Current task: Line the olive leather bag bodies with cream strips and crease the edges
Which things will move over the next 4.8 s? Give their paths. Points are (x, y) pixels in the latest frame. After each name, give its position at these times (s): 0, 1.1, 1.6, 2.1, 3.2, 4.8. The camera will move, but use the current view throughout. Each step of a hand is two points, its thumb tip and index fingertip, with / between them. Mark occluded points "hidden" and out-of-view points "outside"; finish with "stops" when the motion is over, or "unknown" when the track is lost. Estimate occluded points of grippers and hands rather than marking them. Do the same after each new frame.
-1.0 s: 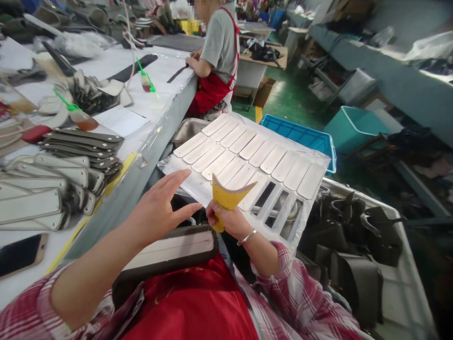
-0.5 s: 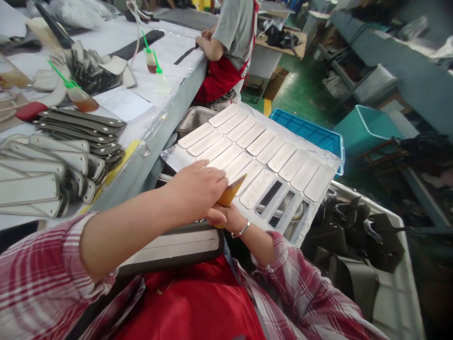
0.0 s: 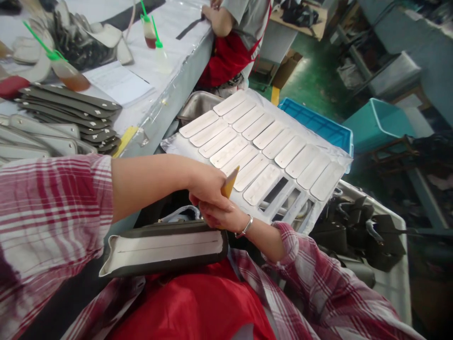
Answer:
yellow forked creasing tool: (228, 186) (193, 214) (259, 206) (270, 216) (241, 203) (238, 235)
olive leather bag body: (166, 250) (170, 258) (169, 268) (191, 255) (182, 257) (176, 271)
left hand: (232, 210)/(221, 203) (214, 222)/(220, 210) (252, 233)/(233, 223) unknown
right hand: (199, 205)/(194, 205) (193, 230)/(192, 238) (221, 210)/(210, 208) (231, 210)/(225, 211) (225, 201)/(223, 212) (220, 240)/(229, 246)

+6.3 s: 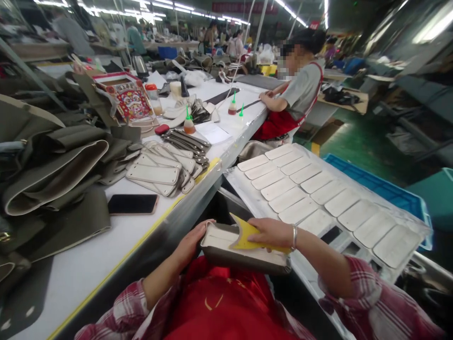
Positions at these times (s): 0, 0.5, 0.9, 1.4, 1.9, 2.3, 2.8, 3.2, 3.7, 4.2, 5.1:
yellow forked creasing tool: (249, 236) (230, 222) (217, 218) (215, 216) (217, 217) (218, 218) (219, 220) (223, 223) (230, 230) (224, 229) (257, 230)
olive leather bag body: (244, 252) (242, 248) (239, 239) (242, 238) (245, 242) (248, 245) (250, 246) (250, 243) (251, 243) (243, 244) (247, 246)
left hand: (206, 225)/(215, 221) (199, 219)/(216, 222) (189, 210)/(214, 215) (196, 210)/(211, 214) unknown
right hand: (249, 239)/(248, 234) (219, 209)/(229, 214) (205, 210)/(214, 210) (197, 212)/(207, 211) (194, 218)/(202, 215) (195, 223)/(203, 219) (199, 221)/(205, 218) (199, 218)/(208, 217) (211, 212)/(219, 219) (206, 211)/(216, 217) (243, 212)/(251, 222)

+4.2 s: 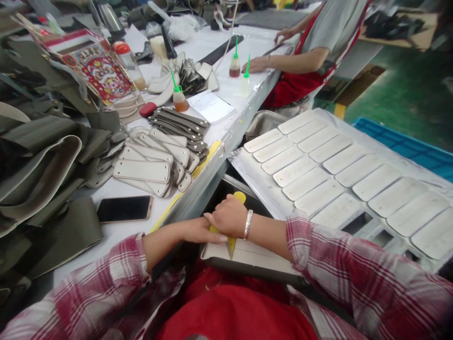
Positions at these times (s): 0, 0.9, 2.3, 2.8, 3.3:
yellow forked creasing tool: (229, 238) (271, 241) (241, 310) (213, 304) (202, 302)
olive leather bag body: (253, 259) (259, 263) (266, 279) (259, 277) (257, 274)
left hand: (224, 240)/(230, 232) (216, 216)/(231, 221) (201, 234)/(220, 238) (187, 241)/(214, 236) (185, 236)/(212, 231)
right hand: (205, 218)/(219, 221) (252, 220)/(263, 227) (243, 306)/(244, 306) (216, 286)/(213, 288) (191, 297)/(183, 316)

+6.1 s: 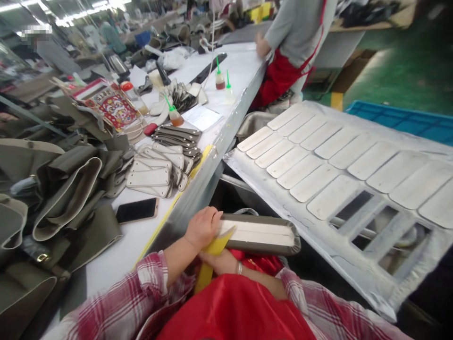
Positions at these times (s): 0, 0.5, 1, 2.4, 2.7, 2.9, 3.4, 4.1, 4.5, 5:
yellow forked creasing tool: (213, 251) hidden hidden (218, 270) (258, 284) (356, 241) (326, 227) (302, 216) (304, 221) (301, 217)
olive leather bag body: (255, 235) (256, 235) (258, 235) (254, 250) (228, 249) (245, 251) (227, 239) stops
left hand: (221, 213)/(220, 218) (228, 216)/(226, 217) (229, 206)/(224, 207) (224, 219)/(221, 219) (195, 224)/(199, 215) (218, 250)/(218, 231) (278, 254)/(281, 236) (292, 257)/(291, 231) stops

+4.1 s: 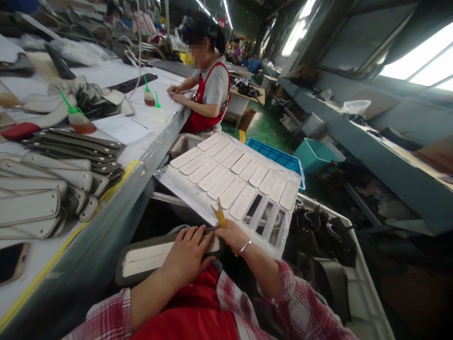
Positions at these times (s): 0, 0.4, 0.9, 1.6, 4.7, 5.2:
yellow forked creasing tool: (221, 218) (222, 221) (220, 219) (210, 213) hidden hidden
olive leather bag body: (159, 259) (157, 259) (157, 258) (168, 250) hidden hidden
left hand: (215, 255)/(214, 233) (214, 257)/(213, 234) (215, 257)/(214, 235) (208, 279)/(203, 241) unknown
right hand: (216, 233)/(216, 229) (214, 233)/(216, 230) (215, 232)/(215, 230) (211, 228)/(214, 233) (225, 236)/(227, 246) (221, 235)/(225, 243)

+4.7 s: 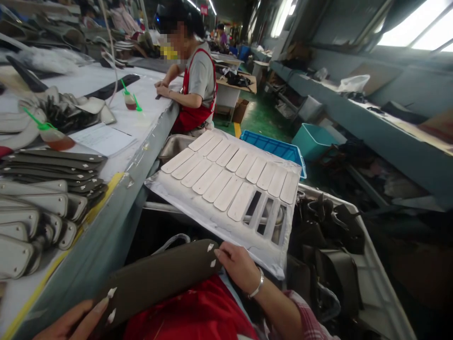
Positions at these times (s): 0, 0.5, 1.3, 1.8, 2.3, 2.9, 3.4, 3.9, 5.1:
olive leather bag body: hidden hidden (163, 243) (147, 249) (145, 253) (167, 245) (184, 239) (200, 239) (209, 240)
olive studded base panel: (161, 280) (160, 274) (168, 266) (161, 269) (161, 272) (159, 269) (150, 276) (156, 275) (161, 274)
right hand: (217, 251)/(221, 261) (214, 249)/(219, 257) (207, 246)/(217, 258) (202, 248)/(213, 259) (205, 250)/(217, 260) (202, 247)/(213, 257) (212, 250)/(219, 257) (214, 251)/(221, 257) (215, 253)/(222, 256)

